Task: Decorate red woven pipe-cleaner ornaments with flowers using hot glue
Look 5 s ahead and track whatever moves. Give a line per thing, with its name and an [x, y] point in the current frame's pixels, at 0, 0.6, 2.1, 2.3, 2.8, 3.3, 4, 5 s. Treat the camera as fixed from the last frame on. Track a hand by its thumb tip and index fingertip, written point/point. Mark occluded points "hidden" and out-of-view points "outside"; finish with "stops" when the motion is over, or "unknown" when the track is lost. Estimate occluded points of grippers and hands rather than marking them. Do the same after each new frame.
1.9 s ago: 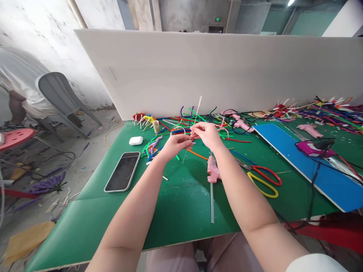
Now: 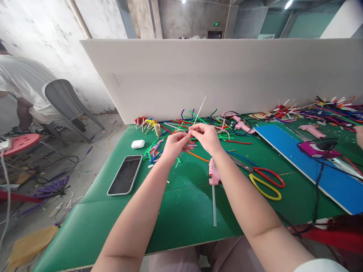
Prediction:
thin silvery ribbon strip: [190, 132] [189, 136] [188, 139] [188, 139] [193, 136] [193, 133] [189, 132] [175, 130]
left hand: [194, 134]/[192, 137] [195, 138]/[193, 139] [193, 140]/[192, 142] [193, 140]/[192, 143] [192, 136]/[194, 137] [194, 141]/[198, 142] [187, 133]/[186, 134] [175, 125]/[174, 128]
right hand: [190, 131]/[189, 131] [190, 134]/[188, 134] [190, 138]/[187, 136] [190, 139]/[186, 137] [192, 132]/[192, 131] [191, 133]/[191, 129] [187, 136]/[185, 134] [177, 140]/[176, 140]

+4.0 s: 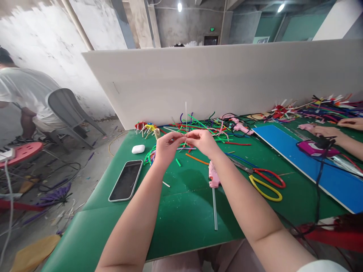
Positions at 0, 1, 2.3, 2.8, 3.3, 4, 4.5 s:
thin silvery ribbon strip: [187, 136] [173, 135] [177, 136] [175, 135] [177, 135] [177, 135] [172, 163]
left hand: [185, 138]/[185, 138] [173, 130]/[172, 133] [178, 131]/[176, 133] [175, 131]/[174, 131] [178, 132]/[178, 132] [179, 132]/[178, 133] [173, 162]/[173, 162]
right hand: [186, 140]/[183, 139] [176, 144]/[175, 145] [175, 144]/[176, 149] [177, 166]/[178, 157] [188, 170]/[188, 166] [184, 179]/[185, 174] [175, 177]/[175, 172]

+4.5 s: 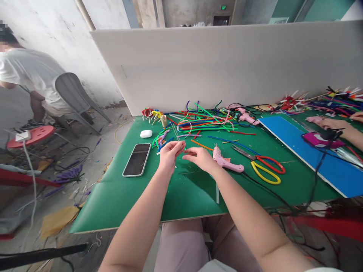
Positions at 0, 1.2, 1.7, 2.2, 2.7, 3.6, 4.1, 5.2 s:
thin silvery ribbon strip: [180, 144] [182, 145] [184, 145] [189, 147] [193, 149] [192, 154] stops
left hand: [182, 143]/[181, 144] [181, 143]/[179, 146] [183, 143]/[181, 144] [189, 148]/[188, 147] [194, 155]/[198, 154] [195, 151]/[194, 155] [196, 151]/[192, 156] [196, 152]/[195, 151]
right hand: [183, 157]/[183, 153] [184, 151]/[181, 155] [187, 149]/[186, 153] [193, 146]/[189, 147] [195, 143]/[191, 146] [194, 147]/[191, 147] [195, 146]/[192, 146] [196, 145]/[194, 145]

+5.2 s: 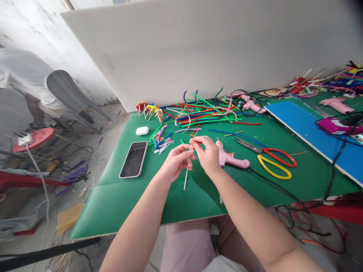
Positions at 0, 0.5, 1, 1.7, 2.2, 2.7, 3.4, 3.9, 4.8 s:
left hand: [194, 151]/[193, 149] [194, 150]/[192, 149] [189, 151]/[193, 151] [189, 152]/[192, 157] [193, 149]/[194, 151] [193, 150]/[192, 150] [192, 149]/[191, 149] [193, 150]/[190, 152] [192, 149]/[193, 153]

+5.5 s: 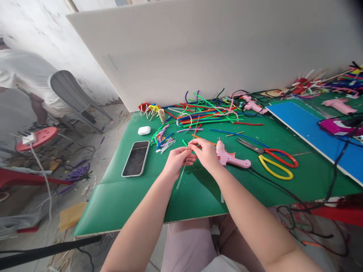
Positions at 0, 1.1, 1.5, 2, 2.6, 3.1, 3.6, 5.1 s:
thin silvery ribbon strip: [189, 150] [192, 148] [191, 147] [189, 150] [192, 146] [197, 148] [191, 146] [190, 146]
left hand: [193, 150]/[194, 151] [195, 151]/[196, 153] [194, 150]/[195, 151] [193, 152]/[195, 153] [194, 151]/[196, 152] [199, 153]/[200, 154] [192, 153]/[193, 154] [195, 148]/[196, 150]
right hand: [191, 145]/[188, 145] [192, 144]/[190, 146] [192, 144]/[189, 145] [190, 146]/[187, 147] [193, 144]/[191, 145] [199, 139]/[196, 139] [192, 145]/[189, 144] [191, 144]/[189, 144]

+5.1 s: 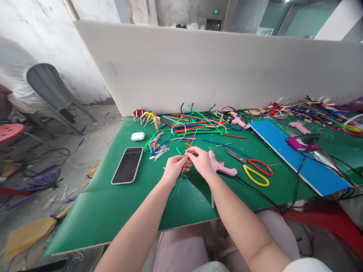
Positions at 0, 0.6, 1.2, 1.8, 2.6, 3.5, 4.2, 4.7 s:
thin silvery ribbon strip: [186, 155] [188, 158] [190, 158] [189, 158] [198, 161] [202, 166] [196, 166] [193, 166]
left hand: [191, 157]/[191, 159] [193, 158]/[192, 160] [193, 159]/[193, 160] [192, 160]/[193, 162] [201, 164]/[202, 165] [204, 167]/[205, 167] [201, 164]/[200, 164] [199, 162]/[195, 164]
right hand: [187, 153]/[185, 153] [190, 152]/[188, 152] [190, 152]/[188, 153] [190, 152]/[188, 153] [200, 155]/[198, 156] [204, 159]/[201, 159] [213, 156]/[211, 151] [218, 173]/[217, 164]

